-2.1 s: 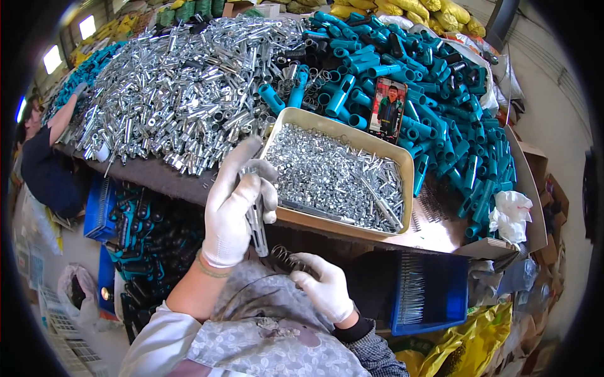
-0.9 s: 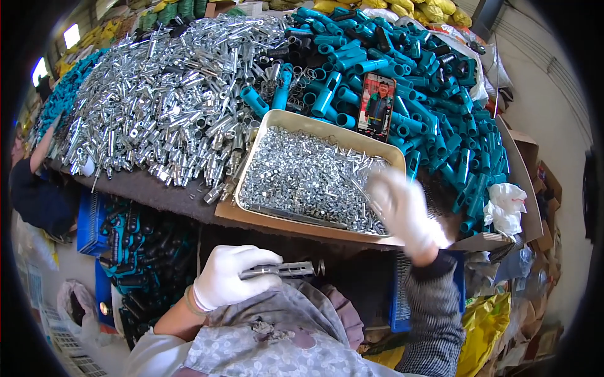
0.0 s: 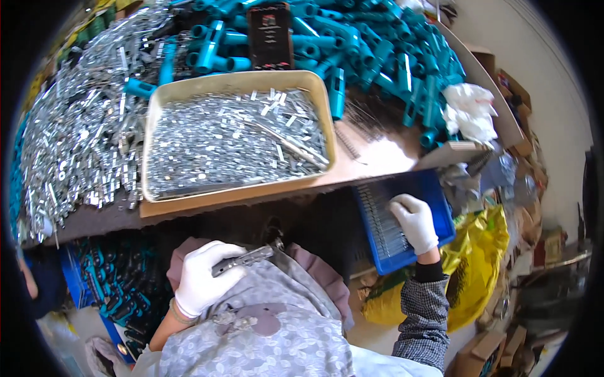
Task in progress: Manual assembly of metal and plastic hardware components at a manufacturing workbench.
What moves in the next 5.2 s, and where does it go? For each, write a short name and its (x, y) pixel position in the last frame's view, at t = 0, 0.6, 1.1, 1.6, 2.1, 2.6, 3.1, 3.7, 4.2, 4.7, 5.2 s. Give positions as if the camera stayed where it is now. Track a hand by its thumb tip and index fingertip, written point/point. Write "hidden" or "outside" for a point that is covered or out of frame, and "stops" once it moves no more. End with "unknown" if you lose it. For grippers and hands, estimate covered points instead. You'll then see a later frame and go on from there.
slotted metal tube: (244, 260) (252, 267) (255, 266) (237, 251) (186, 246) (183, 269) (213, 280) (214, 281) (224, 281) (219, 266) (215, 259)
wide coil spring: (277, 247) (281, 249) (285, 251) (254, 218) (197, 211) (206, 243) (245, 265) (242, 267) (244, 256) (246, 245) (242, 237)
thin metal rod: hidden hidden hidden (259, 262) (225, 263) (264, 228) (263, 260) (259, 260) (256, 269) hidden hidden
left hand: (243, 272)/(240, 254) (249, 278)/(248, 261) (252, 277)/(250, 258) (238, 273)/(225, 245) (192, 264)/(181, 240) (193, 281)/(181, 260) (216, 294)/(208, 275) (219, 292)/(212, 273) (228, 293)/(221, 272) (224, 279)/(217, 258) (221, 273)/(212, 252)
right hand: (391, 206)/(390, 205) (379, 220)/(376, 215) (381, 211)/(380, 210) (271, 260)/(269, 251) (229, 271)/(222, 257) (280, 232)/(279, 229) (260, 267)/(259, 256) (257, 269)/(256, 257) (257, 268)/(261, 247) (313, 79)/(294, 70) (316, 79)/(297, 68)

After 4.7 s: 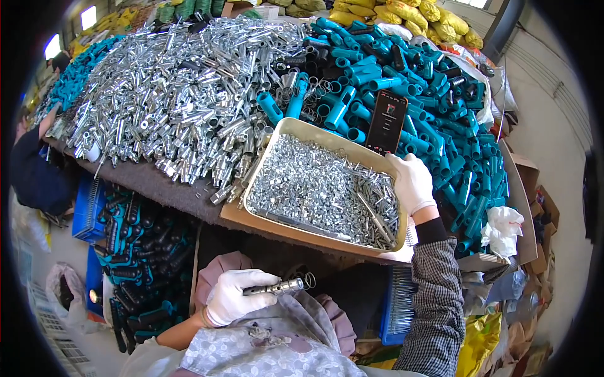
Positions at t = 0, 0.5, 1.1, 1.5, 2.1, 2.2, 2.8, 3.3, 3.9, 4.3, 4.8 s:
slotted metal tube: (275, 288) (275, 281) (273, 283) (273, 282) (271, 280) (272, 280) (270, 279) (269, 277) (274, 272) stops
wide coil spring: (308, 281) (307, 273) (305, 274) (306, 274) (304, 271) (304, 271) (302, 268) (301, 267) (305, 261) stops
left hand: (275, 300)/(275, 281) (275, 295)/(275, 275) (273, 294)/(273, 275) (273, 294)/(272, 276) (272, 291)/(272, 273) (271, 291)/(272, 271) (271, 291)/(269, 270) (270, 289)/(269, 270) (276, 284)/(274, 265) stops

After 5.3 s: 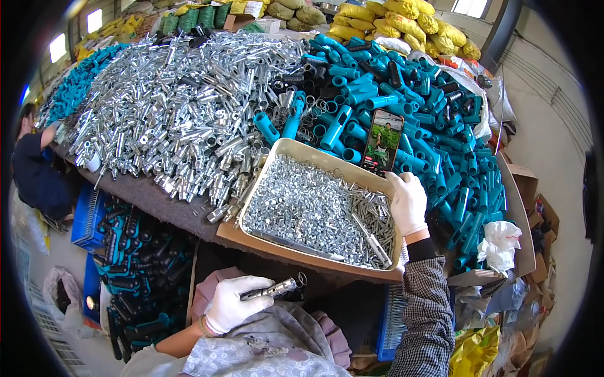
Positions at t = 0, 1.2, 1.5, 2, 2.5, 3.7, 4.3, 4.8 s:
slotted metal tube: (270, 290) (266, 291) (264, 291) (271, 310) (268, 311) (288, 300) (261, 329) hidden
wide coil spring: (300, 280) (296, 280) (294, 280) (306, 305) hidden (319, 295) hidden hidden
teal slotted plastic sleeve: hidden hidden hidden hidden hidden (361, 290) (296, 329) (302, 318)
left hand: (271, 302)/(270, 285) (265, 301)/(264, 285) (263, 301)/(262, 284) (269, 319)/(271, 302) (270, 320)/(269, 305) (287, 312)/(286, 293) (276, 343)/(281, 318) (294, 333)/(300, 307)
right hand: (397, 188)/(388, 175) (394, 137)/(393, 123) (402, 154)/(397, 142) (315, 304)/(306, 287) (300, 309)/(292, 297) (376, 292)/(382, 274) (301, 337)/(298, 319) (321, 295)/(319, 282)

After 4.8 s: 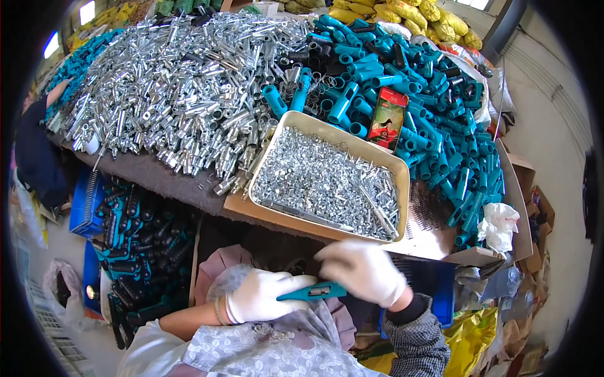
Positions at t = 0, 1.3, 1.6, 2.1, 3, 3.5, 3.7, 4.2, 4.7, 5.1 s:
teal slotted plastic sleeve: (312, 292) (282, 287) (293, 284) (300, 276) (292, 273) (291, 276) (288, 275) (289, 279) (288, 288) (285, 284)
left hand: (303, 308)/(310, 280) (288, 297)/(291, 276) (291, 299)/(293, 278) (285, 289)/(291, 267) (283, 289)/(287, 264) (282, 290)/(284, 265) (279, 292)/(282, 265) (279, 292)/(284, 267) (287, 297)/(299, 257) (287, 295)/(291, 258)
right hand: (332, 268)/(329, 254) (302, 288)/(303, 284) (304, 289)/(310, 275) (331, 227)/(332, 223) (330, 186)/(335, 183) (335, 182)/(339, 181) (341, 176)/(344, 177) (331, 236)/(330, 230) (292, 280)/(298, 273) (298, 295)/(294, 274)

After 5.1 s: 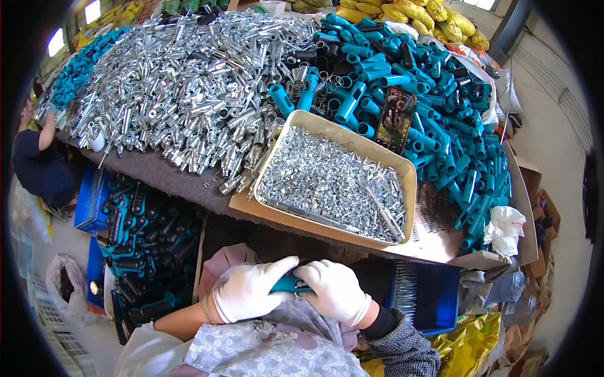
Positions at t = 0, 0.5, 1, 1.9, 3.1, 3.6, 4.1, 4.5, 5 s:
slotted metal tube: hidden hidden hidden hidden (204, 217) (204, 255) (245, 273) (258, 284) (255, 293)
teal slotted plastic sleeve: (288, 284) (303, 273) (296, 247) (276, 237) (223, 186) (223, 210) (264, 224) (282, 240) (280, 245)
left hand: (290, 295)/(295, 258) (291, 289)/(294, 264) (285, 264)/(291, 245) (270, 265)/(270, 234) (201, 188)/(231, 200) (200, 221)/(238, 218) (251, 237)/(264, 221) (271, 251)/(284, 237) (268, 257)/(278, 240)
right hand: (300, 295)/(297, 273) (338, 193)/(342, 190) (315, 253)/(318, 249) (266, 255)/(275, 232) (314, 51)/(335, 48) (315, 73)/(312, 59) (357, 104)/(348, 87) (372, 178)/(369, 170) (315, 142)/(337, 145)

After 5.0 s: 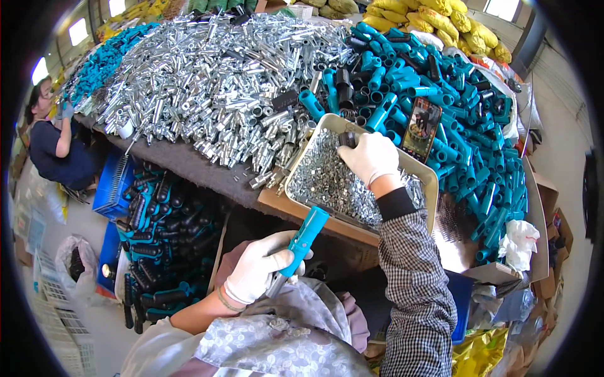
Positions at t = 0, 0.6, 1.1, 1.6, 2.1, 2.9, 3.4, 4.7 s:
teal slotted plastic sleeve: (304, 241) (311, 273) (315, 289) (335, 294) (319, 282) (324, 261) (313, 284) hidden
black plastic sleeve: (347, 141) (357, 262) (336, 285) (341, 294) (340, 282) (330, 260) (337, 278) (299, 292)
narrow coil spring: hidden hidden hidden (433, 235) (412, 240) (357, 252) (364, 269) hidden
teal pistol-grip handle: hidden hidden hidden hidden hidden (481, 130) (425, 234) (343, 306)
left hand: (293, 252)/(302, 237) (300, 281)/(308, 269) (328, 301)/(333, 269) (337, 312)/(342, 280) (333, 300)/(338, 264) (331, 283)/(329, 245) (338, 301)/(335, 263) (284, 302)/(298, 277)
right hand: (343, 146)/(363, 150) (359, 273)/(365, 249) (336, 298)/(343, 268) (430, 234)/(436, 232) (358, 278)/(358, 269) (477, 147)/(485, 136) (413, 239)/(436, 217) (337, 303)/(325, 282)

